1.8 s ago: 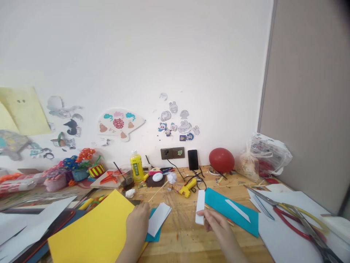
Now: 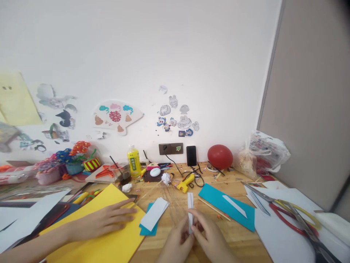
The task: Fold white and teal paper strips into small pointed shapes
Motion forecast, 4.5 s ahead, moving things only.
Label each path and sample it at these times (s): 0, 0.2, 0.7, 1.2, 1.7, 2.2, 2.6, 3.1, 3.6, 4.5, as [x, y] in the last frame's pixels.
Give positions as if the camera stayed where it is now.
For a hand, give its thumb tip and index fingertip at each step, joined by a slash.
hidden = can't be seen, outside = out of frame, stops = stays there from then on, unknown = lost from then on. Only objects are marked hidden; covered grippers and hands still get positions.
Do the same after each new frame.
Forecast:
left hand: [196, 233]/[198, 218] [193, 233]/[195, 216] [192, 228]/[193, 218] [189, 224]/[192, 218] [188, 220]/[191, 216] [190, 222]/[190, 230] [192, 221]/[192, 232] [195, 226]/[195, 236] [195, 229]/[193, 232] [196, 229]/[194, 232]
right hand: [195, 227]/[188, 212] [195, 226]/[190, 206] [196, 227]/[189, 223] [196, 229]/[185, 224] [195, 227]/[191, 230] [194, 229]/[192, 233] [195, 224]/[194, 227] [198, 226]/[194, 226] [199, 227]/[193, 223] [198, 230]/[192, 223]

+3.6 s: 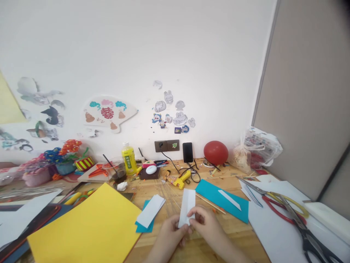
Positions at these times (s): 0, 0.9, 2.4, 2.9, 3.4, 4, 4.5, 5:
creased white paper strip: [187, 207] [188, 208] [189, 209] [189, 209] [186, 208] [190, 218] [194, 237] [195, 241]
left hand: [191, 224]/[189, 227] [192, 224]/[190, 227] [192, 226]/[190, 224] [191, 222]/[189, 227] [189, 219]/[186, 223] [185, 221]/[184, 224] [190, 220]/[182, 230] [186, 214]/[185, 230]
right hand: [195, 222]/[189, 218] [194, 225]/[188, 219] [194, 224]/[188, 215] [194, 225]/[188, 216] [192, 219]/[188, 211] [198, 211]/[193, 202] [193, 221]/[188, 219] [193, 221]/[187, 223]

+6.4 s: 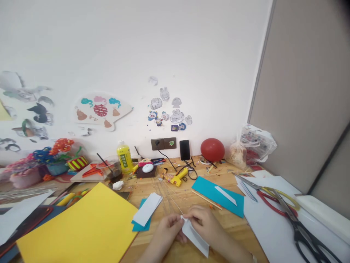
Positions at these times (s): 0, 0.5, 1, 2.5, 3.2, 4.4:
white paper flower on a wooden stick: hidden hidden hidden [115, 193] [114, 183] [140, 166]
creased white paper strip: [195, 237] [198, 240] [198, 241] [191, 242] [192, 244] [189, 241]
left hand: [186, 217]/[184, 227] [187, 219]/[185, 231] [186, 218]/[184, 230] [185, 222]/[183, 229] [101, 201]/[100, 201] [117, 192]/[119, 191]
right hand: [191, 219]/[182, 221] [189, 219]/[187, 218] [188, 221]/[187, 221] [188, 220]/[191, 227] [188, 222]/[189, 229] [188, 224]/[187, 231]

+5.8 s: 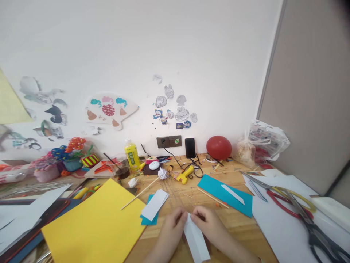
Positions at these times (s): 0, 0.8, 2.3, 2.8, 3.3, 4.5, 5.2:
creased white paper strip: [195, 239] [195, 241] [190, 228] [182, 203] [186, 204] [187, 205] [189, 206]
left hand: [188, 213]/[187, 223] [189, 214]/[189, 222] [185, 207]/[183, 215] [187, 209]/[186, 218] [186, 208]/[185, 218] [197, 221]/[194, 220] [195, 222]/[193, 221]
right hand: [191, 215]/[196, 224] [191, 215]/[197, 224] [194, 219]/[198, 225] [196, 214]/[188, 206] [191, 221]/[189, 227] [194, 217]/[193, 215] [196, 219]/[194, 215]

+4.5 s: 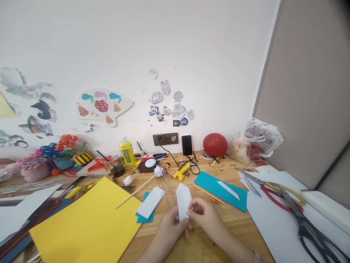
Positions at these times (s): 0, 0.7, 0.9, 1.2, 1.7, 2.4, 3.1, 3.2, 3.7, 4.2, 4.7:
left hand: [193, 218]/[190, 216] [191, 219]/[189, 218] [192, 217]/[189, 219] [192, 215]/[190, 223] [189, 216]/[187, 221] [187, 217]/[186, 220] [187, 214]/[187, 221] [187, 215]/[187, 222] [184, 222]/[188, 204] [185, 224]/[187, 214] [185, 218]/[186, 217]
right hand: [191, 214]/[190, 212] [192, 216]/[190, 212] [192, 216]/[189, 211] [192, 216]/[189, 211] [191, 213]/[188, 205] stops

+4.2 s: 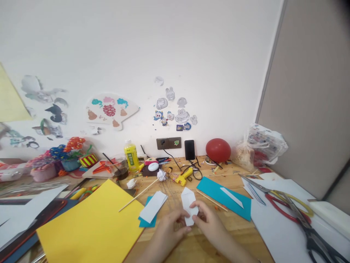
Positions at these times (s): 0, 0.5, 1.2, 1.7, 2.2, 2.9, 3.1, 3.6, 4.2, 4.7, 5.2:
left hand: [188, 230]/[190, 220] [188, 224]/[189, 223] [189, 225]/[190, 230] [185, 220]/[186, 213] [187, 224]/[189, 213] [191, 223]/[190, 211] [191, 223]/[191, 211] [191, 226]/[190, 209] [190, 227]/[191, 210] [190, 228]/[190, 209] [191, 225]/[187, 208]
right hand: [196, 218]/[190, 210] [195, 217]/[190, 211] [194, 218]/[190, 211] [192, 223]/[193, 222] [192, 221]/[191, 222] [193, 221]/[191, 218] [192, 220]/[191, 218] [194, 221]/[191, 216] [194, 221]/[190, 215] [194, 220]/[190, 212] [195, 216]/[192, 207]

